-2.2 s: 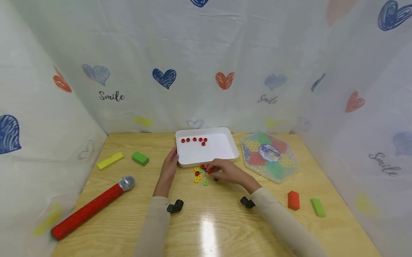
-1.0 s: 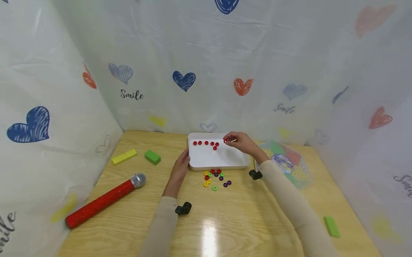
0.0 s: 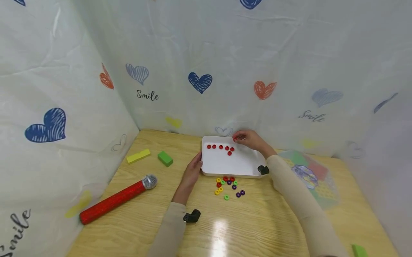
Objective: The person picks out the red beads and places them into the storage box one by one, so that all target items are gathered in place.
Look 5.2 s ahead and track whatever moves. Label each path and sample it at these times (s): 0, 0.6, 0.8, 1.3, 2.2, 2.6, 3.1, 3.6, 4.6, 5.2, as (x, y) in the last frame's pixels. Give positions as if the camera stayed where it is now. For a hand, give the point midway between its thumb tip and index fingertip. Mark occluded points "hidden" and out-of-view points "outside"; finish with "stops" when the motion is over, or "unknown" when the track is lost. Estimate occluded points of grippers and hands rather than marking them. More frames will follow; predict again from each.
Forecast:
red bead: (219, 185) (219, 185) (219, 185) (219, 185) (219, 185) (219, 185) (219, 185) (219, 190) (222, 195) (226, 190)
right hand: (233, 141) (231, 146) (230, 147) (232, 146) (231, 154) (225, 173) (217, 187) (215, 192) (218, 198) (222, 193)

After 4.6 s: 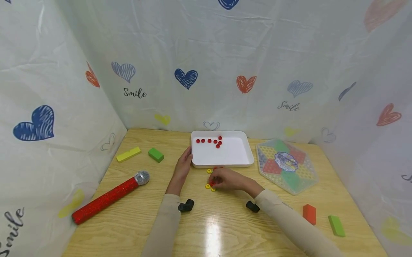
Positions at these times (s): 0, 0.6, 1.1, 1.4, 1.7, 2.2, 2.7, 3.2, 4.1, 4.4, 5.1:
red bead: (212, 184) (215, 179) (224, 156) (230, 146) (231, 140) (227, 135) (225, 136) (224, 138) stops
right hand: (209, 188) (212, 183) (222, 159) (226, 148) (227, 142) (225, 137) (224, 139) (223, 141) (222, 141) (222, 142) (224, 164)

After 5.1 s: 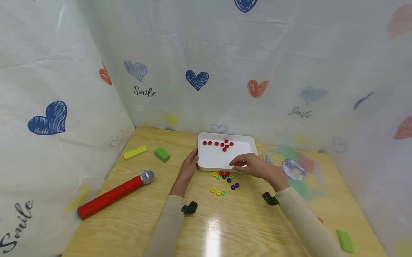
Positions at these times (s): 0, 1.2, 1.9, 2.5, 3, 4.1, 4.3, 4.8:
red bead: (227, 173) (225, 179) (226, 179) (240, 154) (241, 143) (236, 140) stops
right hand: (230, 169) (221, 182) (222, 182) (238, 156) (239, 145) (235, 143) stops

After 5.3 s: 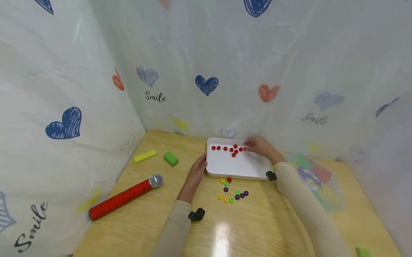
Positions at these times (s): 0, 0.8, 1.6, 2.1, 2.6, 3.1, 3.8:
red bead: (229, 180) (229, 180) (226, 186) (227, 184) (231, 155) (223, 147) (220, 150)
right hand: (244, 148) (233, 181) (223, 188) (225, 186) (229, 158) (222, 149) (218, 152)

